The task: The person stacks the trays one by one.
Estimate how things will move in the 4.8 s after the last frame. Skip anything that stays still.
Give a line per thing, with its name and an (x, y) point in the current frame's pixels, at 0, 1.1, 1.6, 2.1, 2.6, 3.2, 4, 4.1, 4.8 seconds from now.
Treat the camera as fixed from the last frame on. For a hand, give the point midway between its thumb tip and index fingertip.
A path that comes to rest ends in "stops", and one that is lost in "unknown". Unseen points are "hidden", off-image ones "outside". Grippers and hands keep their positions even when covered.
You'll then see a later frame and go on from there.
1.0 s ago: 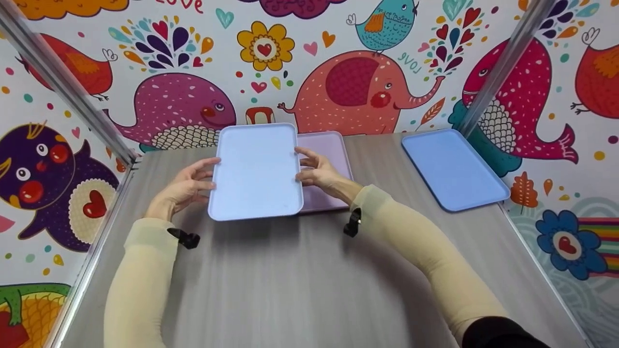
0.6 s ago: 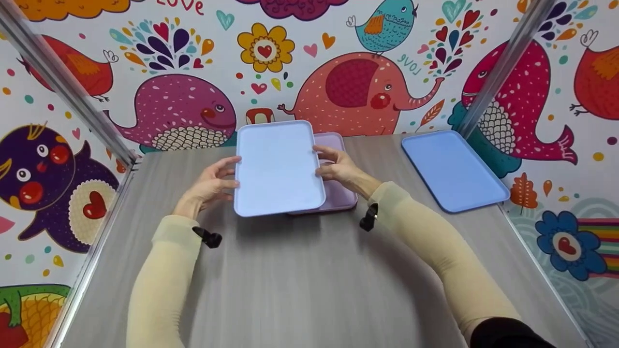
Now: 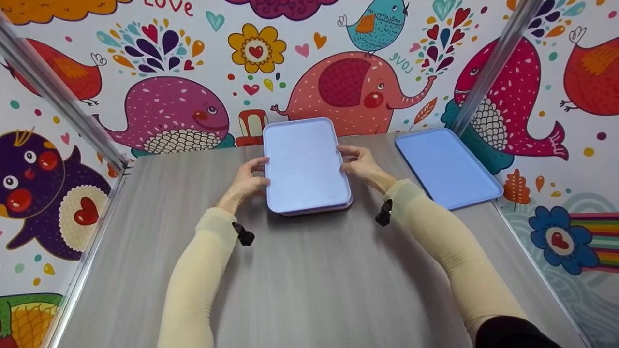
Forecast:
left hand: (269, 176) (276, 181) (278, 176) (290, 167) (329, 164) (367, 172) (413, 189) (418, 190) (434, 190)
right hand: (338, 163) (342, 171) (343, 172) (359, 166) (389, 160) (429, 161) (460, 165) (461, 166) (472, 169)

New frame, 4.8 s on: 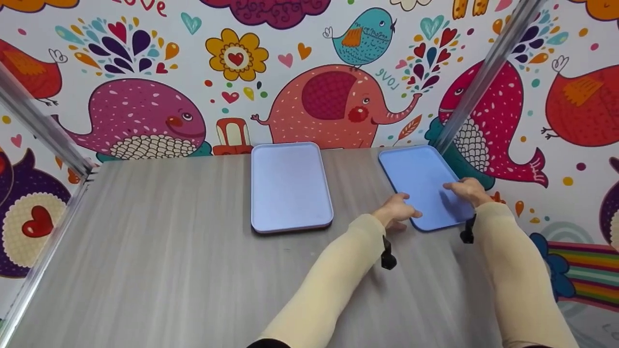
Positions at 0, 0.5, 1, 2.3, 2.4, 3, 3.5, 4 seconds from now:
blue tray: (427, 186) (428, 184) (423, 185) (397, 180) (392, 178) (361, 176) (336, 173) (308, 175)
left hand: (416, 210) (409, 209) (396, 209) (361, 186) (355, 184) (322, 183) (297, 181) (269, 185)
right hand: (454, 189) (462, 194) (461, 194) (432, 182) (427, 181) (394, 177) (369, 174) (342, 176)

